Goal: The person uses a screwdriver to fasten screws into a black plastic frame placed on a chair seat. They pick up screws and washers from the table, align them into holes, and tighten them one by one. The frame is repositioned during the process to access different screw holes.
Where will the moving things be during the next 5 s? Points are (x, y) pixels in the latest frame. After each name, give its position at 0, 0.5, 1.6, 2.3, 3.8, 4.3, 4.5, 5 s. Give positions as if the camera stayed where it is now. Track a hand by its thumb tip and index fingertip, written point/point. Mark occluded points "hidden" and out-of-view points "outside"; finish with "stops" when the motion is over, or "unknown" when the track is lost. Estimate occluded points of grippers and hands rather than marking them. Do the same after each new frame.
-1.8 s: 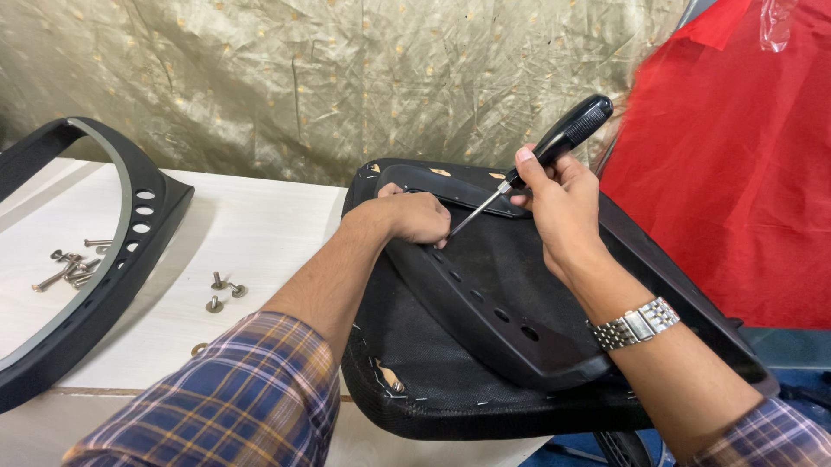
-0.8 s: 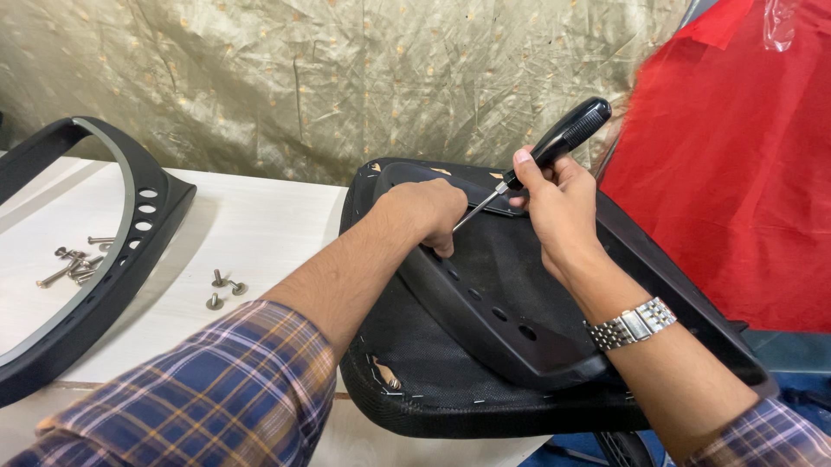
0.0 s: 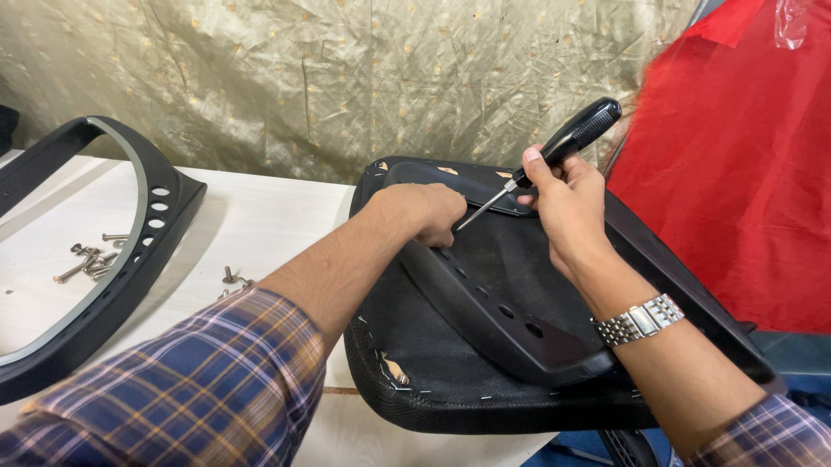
black-handled screwdriver: (553, 153) (555, 151) (557, 150) (553, 152) (528, 172) (572, 191) (567, 197) (576, 167)
black plastic armrest frame: (476, 320) (476, 320) (476, 320) (476, 320) (474, 322) (489, 335) (485, 333) (531, 317)
left hand: (440, 243)/(433, 235) (437, 238)/(442, 239) (443, 241)/(442, 241) (289, 274)/(294, 270) (425, 227)/(386, 236) (425, 223)/(386, 245) (414, 181)/(404, 201) (423, 217)/(406, 225)
right hand: (529, 152)/(524, 156) (532, 151)/(525, 156) (534, 147)/(528, 153) (532, 148)/(525, 156) (506, 191)/(508, 185) (548, 204)/(551, 204) (543, 210)/(546, 209) (552, 177)/(560, 160)

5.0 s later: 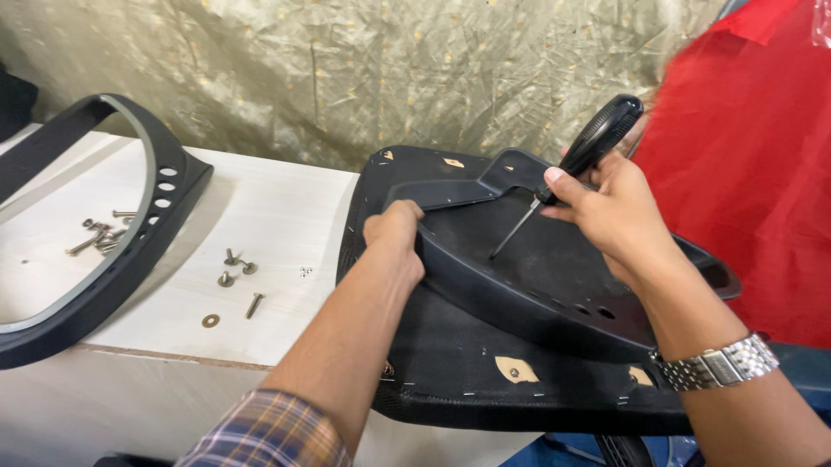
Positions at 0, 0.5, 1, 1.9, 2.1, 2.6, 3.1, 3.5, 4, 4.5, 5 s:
black-handled screwdriver: (575, 162) (510, 168) (514, 132) (485, 127) (505, 137) (488, 135) (498, 136) (508, 144) (509, 151) (516, 152) (520, 155)
black plastic armrest frame: (526, 313) (519, 312) (501, 302) (489, 304) (489, 303) (485, 308) (489, 306) stops
left hand: (419, 210)/(402, 217) (414, 220)/(409, 221) (422, 228)/(418, 230) (418, 227)/(416, 230) (416, 223)/(415, 233) (409, 220)/(406, 238) (412, 209)/(405, 235) (414, 215)/(404, 236) (415, 218)/(407, 233) stops
right hand: (550, 172)/(558, 155) (490, 188)/(487, 191) (490, 139)/(485, 149) (465, 156)/(464, 134) (476, 144)/(475, 152) (465, 155)/(470, 125) (472, 157)/(477, 134) (473, 151)/(475, 145) (478, 156)/(476, 155) (482, 152)/(485, 150) (488, 152)/(488, 149)

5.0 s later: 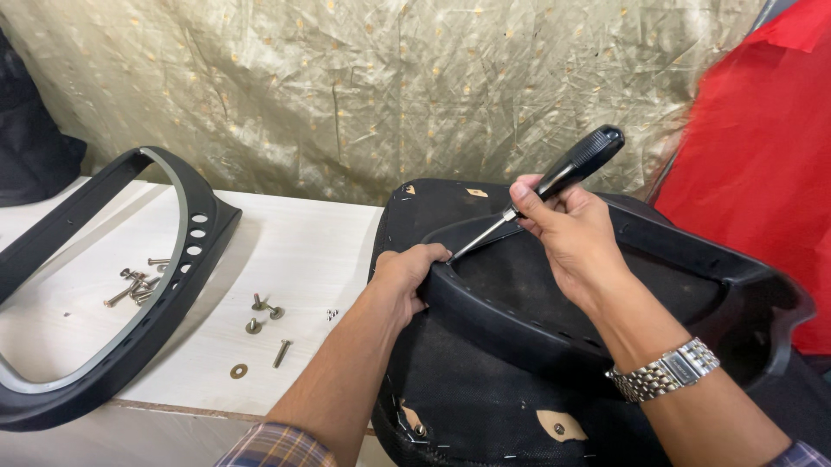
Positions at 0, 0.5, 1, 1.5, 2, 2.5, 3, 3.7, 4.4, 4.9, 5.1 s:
black-handled screwdriver: (549, 185) (551, 187) (547, 185) (546, 188) (555, 187) (561, 194) (561, 196) (564, 197) (571, 227) stops
left hand: (446, 252)/(438, 264) (443, 251)/(435, 263) (444, 252)/(438, 263) (443, 249)/(436, 260) (444, 249)/(431, 261) (444, 249)/(426, 263) (441, 248)/(400, 242) (448, 257)/(448, 253) (417, 220)/(422, 217) (301, 312)/(312, 309) (304, 317)/(318, 315)
right hand: (514, 185)/(515, 180) (517, 196)/(525, 181) (526, 190)/(531, 172) (535, 193)/(549, 166) (534, 190)/(537, 183) (533, 200)/(536, 185) (542, 204)/(549, 176) (549, 202)/(552, 185) (549, 232)/(561, 217) (545, 232)/(556, 221) (546, 233)/(555, 223)

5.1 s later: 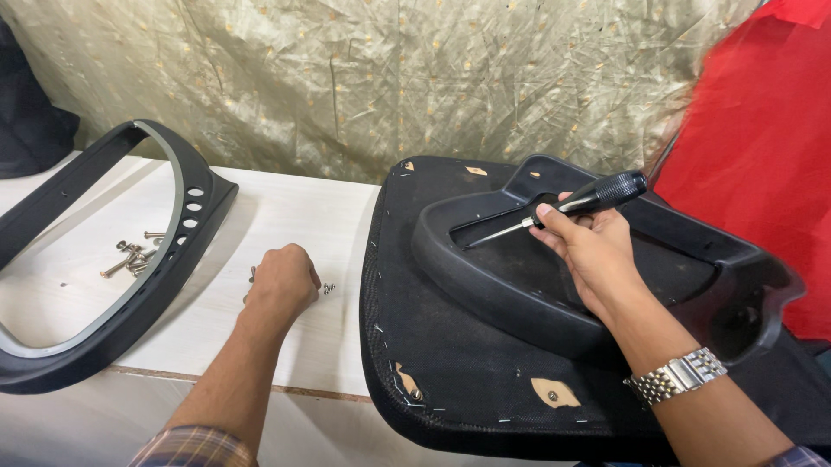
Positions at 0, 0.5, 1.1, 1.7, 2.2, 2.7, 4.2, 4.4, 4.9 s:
black-handled screwdriver: (571, 205) (571, 205) (572, 204) (568, 180) (541, 150) (523, 140) (500, 141) (497, 141) (506, 140)
black plastic armrest frame: (522, 317) (522, 317) (522, 315) (532, 331) (521, 331) (523, 333) (513, 331) stops
left hand: (303, 291)/(318, 290) (304, 284)/(310, 271) (453, 206)/(433, 221) (440, 256)/(428, 264) (458, 232)/(437, 248) (457, 236)/(431, 251) (441, 221)/(430, 223) (462, 221)/(471, 216) (468, 227)/(469, 227)
right hand: (545, 208)/(554, 199) (545, 208)/(553, 201) (544, 207)/(558, 199) (546, 186)/(547, 175) (519, 155)/(514, 160) (505, 148)/(499, 147) (476, 160)/(481, 152) (475, 157)/(490, 152) (488, 155)/(483, 152)

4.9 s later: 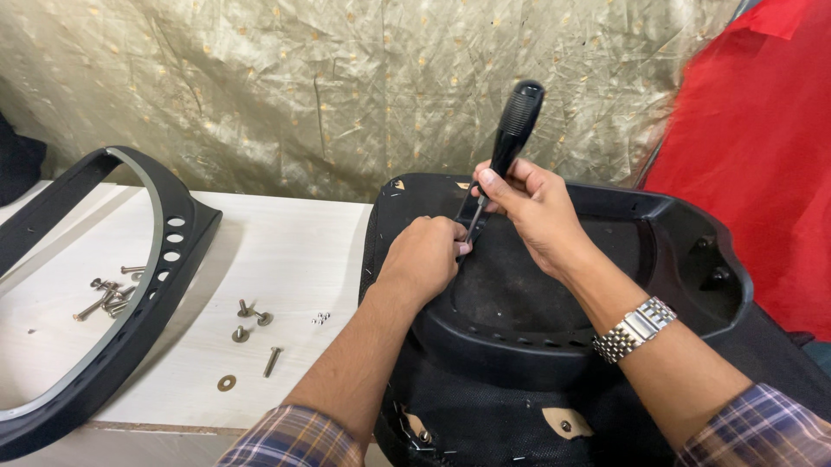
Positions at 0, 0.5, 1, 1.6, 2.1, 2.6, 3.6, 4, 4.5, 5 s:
black-handled screwdriver: (501, 160) (492, 162) (489, 162) (489, 161) (483, 163) (485, 166) (498, 165) (501, 168) (492, 166) (494, 166)
left hand: (464, 248)/(464, 247) (458, 255)/(458, 254) (461, 251)/(457, 249) (460, 262)/(452, 261) (462, 266)/(452, 263) (464, 265)/(452, 261) (461, 267)/(451, 262) (462, 277)/(451, 259) stops
right hand: (484, 176)/(477, 171) (479, 182)/(476, 166) (478, 179)/(474, 165) (471, 174)/(476, 163) (461, 184)/(468, 168) (470, 182)/(482, 171) (479, 181)/(478, 167) (481, 181)/(482, 163) (484, 177)/(481, 155) (485, 179)/(483, 153)

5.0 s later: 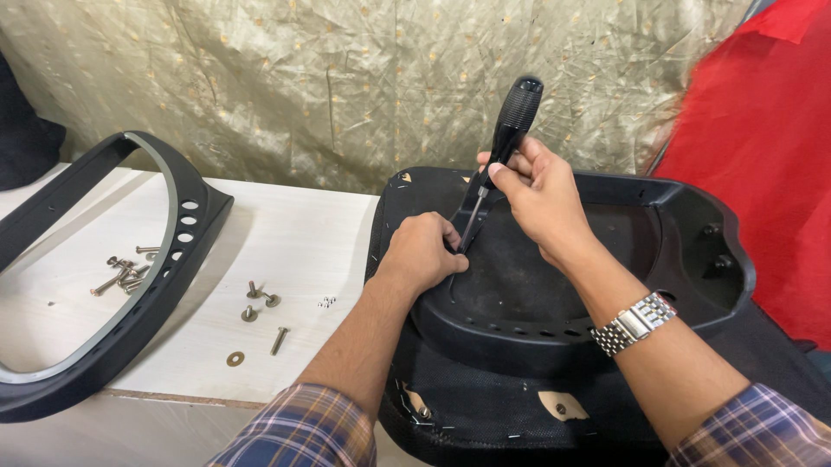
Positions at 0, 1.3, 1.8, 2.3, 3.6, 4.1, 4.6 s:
right hand: (489, 168)/(488, 143) (476, 168)/(481, 154) (477, 169)/(482, 171) (479, 165)/(489, 160) (472, 174)/(477, 160) (473, 174)/(475, 168) (481, 170)/(476, 152)

